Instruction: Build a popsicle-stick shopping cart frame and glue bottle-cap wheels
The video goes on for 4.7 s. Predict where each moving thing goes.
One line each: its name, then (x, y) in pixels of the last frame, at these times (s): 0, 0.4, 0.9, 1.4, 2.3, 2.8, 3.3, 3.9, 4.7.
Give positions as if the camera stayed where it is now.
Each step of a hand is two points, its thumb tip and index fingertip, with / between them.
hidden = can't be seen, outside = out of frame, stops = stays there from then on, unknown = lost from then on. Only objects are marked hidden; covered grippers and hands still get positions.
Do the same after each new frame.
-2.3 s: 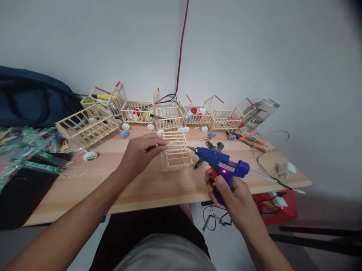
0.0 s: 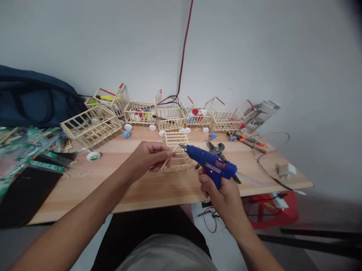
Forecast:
blue hot glue gun: (211, 164) (210, 164) (210, 163) (211, 163) (211, 164) (212, 163) (207, 167) (200, 172) (199, 172)
short thin wooden stick: (171, 154) (171, 155) (170, 154) (170, 154) (171, 154) (171, 155) (165, 148) (162, 146) (162, 147)
left hand: (174, 152)/(174, 159) (173, 152)/(173, 159) (174, 153)/(175, 159) (173, 153)/(174, 159) (174, 152)/(175, 158) (174, 154)/(174, 160) (168, 145)/(167, 149) (165, 143)/(160, 149) (164, 144)/(160, 150)

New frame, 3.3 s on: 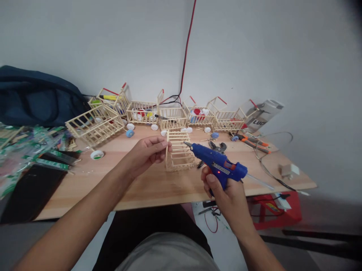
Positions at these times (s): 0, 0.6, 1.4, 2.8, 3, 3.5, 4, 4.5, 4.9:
blue hot glue gun: (208, 166) (201, 171) (200, 171) (200, 171) (201, 171) (200, 171) (201, 170) (203, 172) (196, 171)
left hand: (170, 144)/(170, 148) (168, 142)/(162, 148) (167, 143)/(163, 149) (167, 142)/(162, 149) (166, 142)/(161, 149) (167, 142)/(163, 149) (167, 143)/(162, 149) (167, 143)/(163, 150) (166, 141)/(163, 146)

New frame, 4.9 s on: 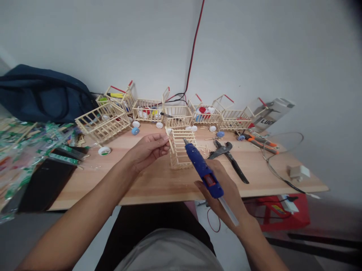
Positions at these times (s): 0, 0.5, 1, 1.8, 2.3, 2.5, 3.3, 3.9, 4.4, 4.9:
blue hot glue gun: (203, 169) (228, 163) (252, 152) (245, 153) (250, 156) stops
short thin wooden stick: (170, 142) (154, 125) (156, 124) (182, 144) (189, 147) (192, 150) (198, 154) (196, 154) stops
left hand: (172, 139)/(169, 144) (152, 123)/(152, 124) (156, 125)/(159, 126) (186, 145)/(182, 145) (192, 151)/(188, 152) (192, 153)/(189, 155) (194, 158)/(194, 162) (194, 160)/(192, 164) (192, 158)/(189, 161) (191, 158)/(187, 161)
right hand: (200, 179)/(195, 163) (232, 170)/(238, 148) (255, 160)/(264, 140) (256, 158)/(260, 141) (233, 147)/(226, 144) (213, 151)/(206, 148) (214, 144)/(208, 142) (208, 149)/(202, 151) stops

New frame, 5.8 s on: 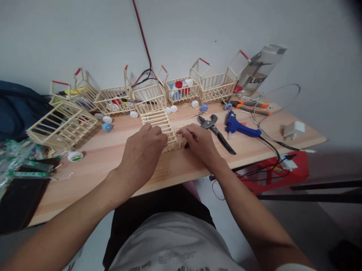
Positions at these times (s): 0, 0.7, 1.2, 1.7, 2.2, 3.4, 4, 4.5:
short thin wooden stick: (169, 139) (158, 145) (155, 147) stops
left hand: (162, 143)/(161, 148) (125, 124)/(131, 125) (127, 134)/(134, 133) (133, 141)/(140, 140) (133, 143)/(142, 142) (134, 146)/(146, 145) stops
right hand: (183, 131)/(177, 135) (169, 142)/(166, 143) (164, 144)/(163, 144) (161, 147)/(161, 146) stops

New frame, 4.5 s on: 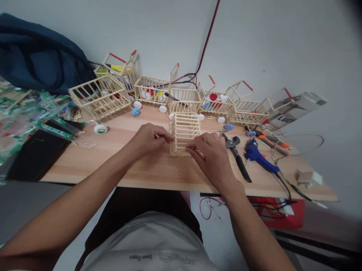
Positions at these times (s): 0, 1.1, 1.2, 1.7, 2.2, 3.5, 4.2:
short thin wooden stick: (183, 147) (188, 147) (188, 147) (189, 146) (189, 147) (188, 148) (188, 142)
left hand: (163, 140)/(173, 142) (164, 140)/(173, 140) (164, 140)/(173, 141) (164, 140)/(173, 141) (164, 140)/(173, 142) (173, 138)/(172, 143) (179, 159)/(188, 150)
right hand: (188, 147)/(189, 148) (199, 163)/(194, 148) (199, 164)/(194, 148) (187, 164)/(186, 147) (185, 164)/(183, 149) (196, 165)/(200, 145) (185, 166)/(192, 143)

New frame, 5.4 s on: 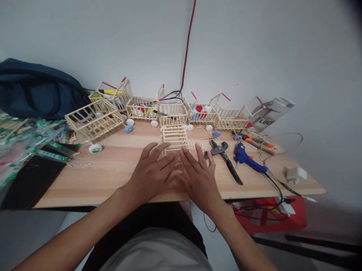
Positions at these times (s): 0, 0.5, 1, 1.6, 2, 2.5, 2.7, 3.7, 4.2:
left hand: (178, 169)/(182, 161) (172, 164)/(179, 155) (156, 133)/(159, 132) (163, 143)/(161, 140) (163, 145)/(161, 140) (163, 145)/(163, 141) (162, 145)/(163, 142) (163, 145)/(158, 142) (162, 145)/(157, 142)

